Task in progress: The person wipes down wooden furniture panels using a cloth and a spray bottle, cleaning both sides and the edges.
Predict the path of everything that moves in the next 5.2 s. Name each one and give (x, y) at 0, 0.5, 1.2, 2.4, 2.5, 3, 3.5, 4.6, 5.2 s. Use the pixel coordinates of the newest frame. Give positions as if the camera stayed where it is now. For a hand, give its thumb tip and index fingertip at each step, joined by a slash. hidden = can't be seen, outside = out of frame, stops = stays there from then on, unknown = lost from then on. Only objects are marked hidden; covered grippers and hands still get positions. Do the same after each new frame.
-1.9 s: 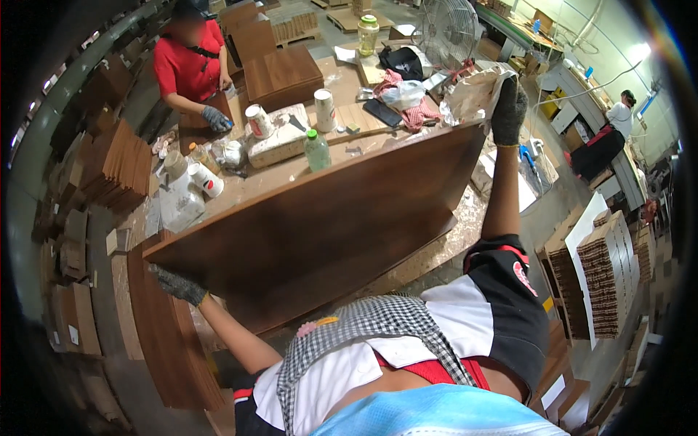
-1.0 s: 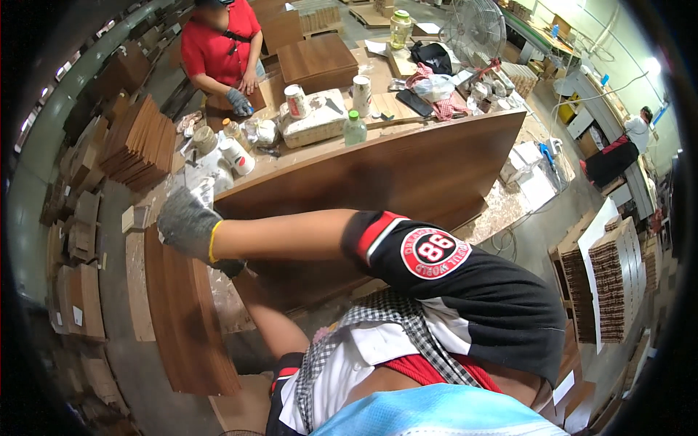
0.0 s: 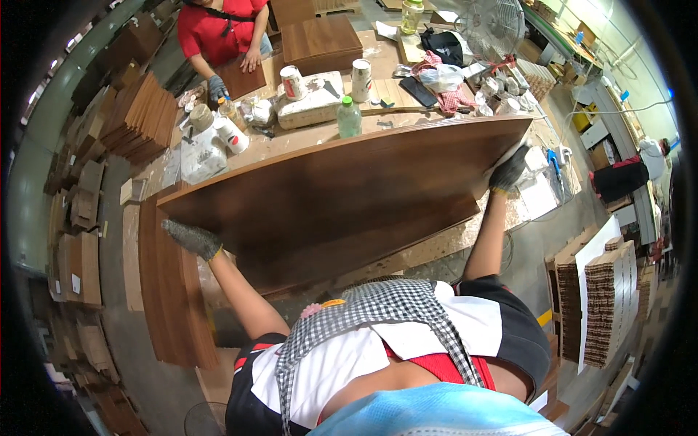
large brown wooden panel: (347, 203) (344, 206) (338, 192) (331, 212) (330, 214) (329, 217) (327, 220) (336, 231) (334, 232)
white cloth: (510, 156) (518, 105) (181, 191) (219, 249) (205, 243) (218, 251) (155, 196) (156, 241) (177, 240)
left hand: (164, 228)/(160, 222) (170, 227)/(163, 221) (163, 229)/(168, 210) (197, 236)/(196, 225) (189, 234)/(191, 224) (200, 240)/(205, 231) (150, 200)/(152, 197) (151, 242)/(146, 227) (166, 235)/(164, 223)
right hand: (516, 151)/(516, 144) (527, 111)/(529, 109) (158, 230)/(163, 209) (282, 184)/(287, 161) (282, 184)/(285, 162) (281, 181)/(287, 162) (282, 184)/(287, 171) (281, 197)/(278, 177) (281, 193)/(283, 183)

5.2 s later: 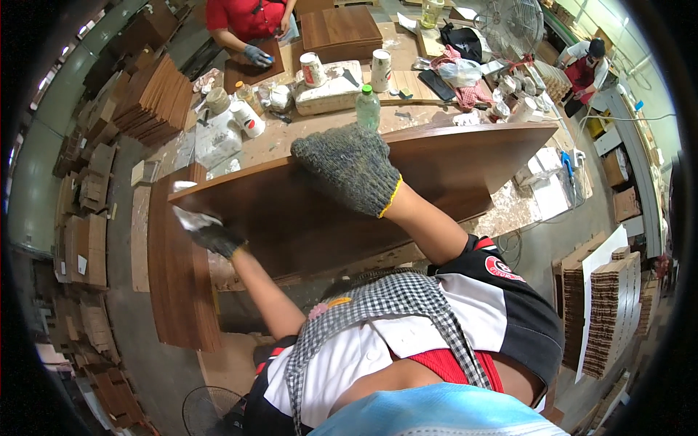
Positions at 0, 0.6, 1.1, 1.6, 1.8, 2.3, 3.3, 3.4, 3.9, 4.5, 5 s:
large brown wooden panel: (351, 218) (360, 208) (370, 223) (373, 215) (372, 219) (374, 222) (367, 224) (368, 223) (368, 223) (368, 223) (356, 224)
white cloth: (192, 216) (222, 234) (212, 226) (209, 253) (211, 292) (247, 289) (354, 206) (359, 204) (412, 161) (402, 200) (456, 179)
left hand: (182, 210)/(180, 199) (222, 226)/(226, 214) (219, 230)/(225, 221) (228, 263)/(231, 259) (214, 284)/(216, 281) (229, 285)/(236, 278) (261, 253)/(245, 257) (261, 250)/(248, 254) (256, 269)/(254, 269) (253, 279)/(249, 278) (232, 260)/(233, 257)
right hand: (306, 170)/(308, 161) (561, 138)/(562, 132) (569, 177)/(572, 167) (527, 189)/(521, 175) (524, 195)/(516, 180) (521, 216)/(506, 204) (336, 225)/(321, 212) (336, 222)/(324, 206) (383, 158)/(392, 144) (377, 206)/(376, 191) (460, 168)/(471, 160)

